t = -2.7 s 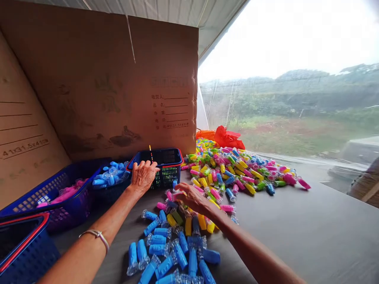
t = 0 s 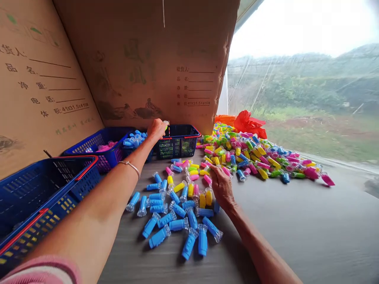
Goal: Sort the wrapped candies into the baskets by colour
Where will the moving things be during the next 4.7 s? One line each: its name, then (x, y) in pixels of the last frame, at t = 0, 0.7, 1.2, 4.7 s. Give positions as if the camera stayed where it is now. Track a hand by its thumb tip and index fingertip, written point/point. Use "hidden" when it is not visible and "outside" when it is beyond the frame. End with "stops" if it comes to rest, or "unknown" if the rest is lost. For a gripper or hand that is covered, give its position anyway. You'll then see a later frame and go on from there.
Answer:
blue wrapped candy: (133, 201) (117, 203) hidden hidden
left hand: (168, 124)/(167, 128) (149, 175)/(149, 179) (142, 172)/(142, 175) (133, 177)/(131, 167)
right hand: (211, 171)/(206, 168) (189, 122)/(189, 122) (193, 169)/(191, 174) (206, 210)/(205, 205)

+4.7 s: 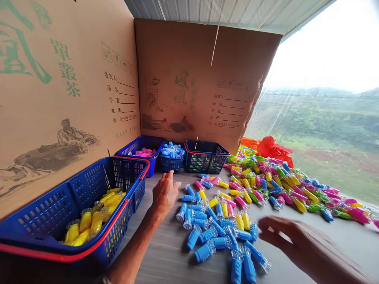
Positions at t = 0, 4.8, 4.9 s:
left hand: (177, 183)/(173, 174) (165, 173)/(168, 177) (158, 173)/(163, 176)

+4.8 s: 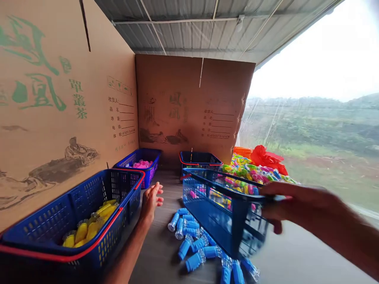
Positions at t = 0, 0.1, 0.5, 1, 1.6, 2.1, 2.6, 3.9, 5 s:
small teal plastic basket: hidden hidden (168, 179) (175, 168) stops
pink wrapped candy: hidden hidden hidden (194, 194) (194, 194) (194, 194) hidden (170, 166) hidden
pink wrapped candy: hidden hidden hidden hidden hidden hidden hidden (237, 210) (197, 183)
left hand: (159, 183)/(162, 187) (152, 184)/(157, 187) (151, 183)/(153, 180) (162, 175)/(157, 172) (171, 167)/(170, 169) (170, 166)/(166, 163) (211, 198)/(214, 201) (176, 157)/(178, 162) (161, 166)/(152, 162)

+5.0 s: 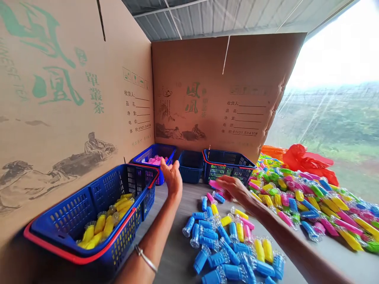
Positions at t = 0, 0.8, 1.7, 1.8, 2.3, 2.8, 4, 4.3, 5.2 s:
pink wrapped candy: (211, 198) (211, 198) (163, 154) hidden hidden hidden hidden hidden hidden
pink wrapped candy: (224, 194) (224, 194) (225, 185) (220, 182) hidden hidden hidden hidden hidden
blue wrapped candy: (204, 204) (204, 204) (204, 204) (204, 204) (204, 204) (204, 204) (196, 192) (186, 158) hidden
blue wrapped candy: (219, 197) (219, 197) (219, 197) (219, 197) (219, 197) (219, 197) (215, 169) hidden hidden
blue wrapped candy: (218, 188) (218, 188) (218, 188) (218, 188) (218, 188) (218, 188) (218, 188) (218, 188) (202, 164)
left hand: (177, 165)/(168, 160) (207, 194)/(207, 190) (166, 150)/(170, 151) (166, 150)/(169, 151) (183, 178)/(184, 179) (205, 198)/(204, 199) (194, 195)/(197, 192) (189, 161)/(188, 156) (199, 215)/(201, 215)
right hand: (215, 181)/(217, 186) (233, 188)/(230, 190) (228, 186)/(226, 190) (222, 180)/(219, 183) (180, 146)/(179, 144) (254, 203)/(250, 202) (214, 171)/(213, 172) (258, 200)/(253, 200) (207, 168)/(200, 164)

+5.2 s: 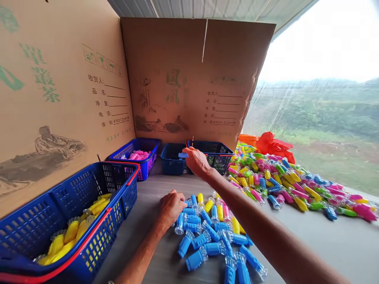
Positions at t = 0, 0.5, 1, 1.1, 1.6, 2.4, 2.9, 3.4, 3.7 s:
blue wrapped candy: (186, 204) (173, 183) hidden hidden hidden hidden hidden hidden hidden
blue wrapped candy: (251, 235) (251, 235) (251, 235) (251, 235) (251, 222) hidden hidden hidden hidden
blue wrapped candy: (174, 215) (174, 215) (174, 215) (174, 215) (175, 212) (176, 209) (177, 149) hidden hidden
left hand: (183, 204)/(184, 204) (172, 182)/(173, 184) (179, 161)/(178, 162) (178, 182)/(177, 185) (173, 214)/(177, 207) (173, 210)/(177, 206) (176, 148)/(175, 143) (181, 154)/(181, 154) (184, 200)/(186, 201)
right hand: (189, 159)/(182, 155) (222, 173)/(217, 172) (260, 217)/(255, 214) (260, 229)/(253, 224) (251, 225)/(245, 219) (198, 162)/(191, 162) (257, 230)/(238, 215) (255, 230)/(236, 213) (254, 229)/(237, 215)

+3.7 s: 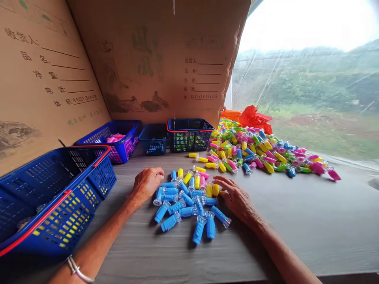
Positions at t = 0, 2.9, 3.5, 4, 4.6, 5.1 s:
yellow wrapped candy: (180, 174) (32, 190) hidden hidden hidden hidden
yellow wrapped candy: (216, 189) hidden (55, 187) hidden hidden hidden
yellow wrapped candy: hidden hidden (190, 155) (190, 155) (194, 155) (47, 164)
left hand: (162, 176)/(164, 177) (27, 192)/(34, 185) unknown
right hand: (225, 192)/(211, 183) (183, 171)/(188, 171) (118, 167)/(116, 169) (203, 181)/(193, 182) (204, 178)/(196, 178) (203, 174)/(199, 174)

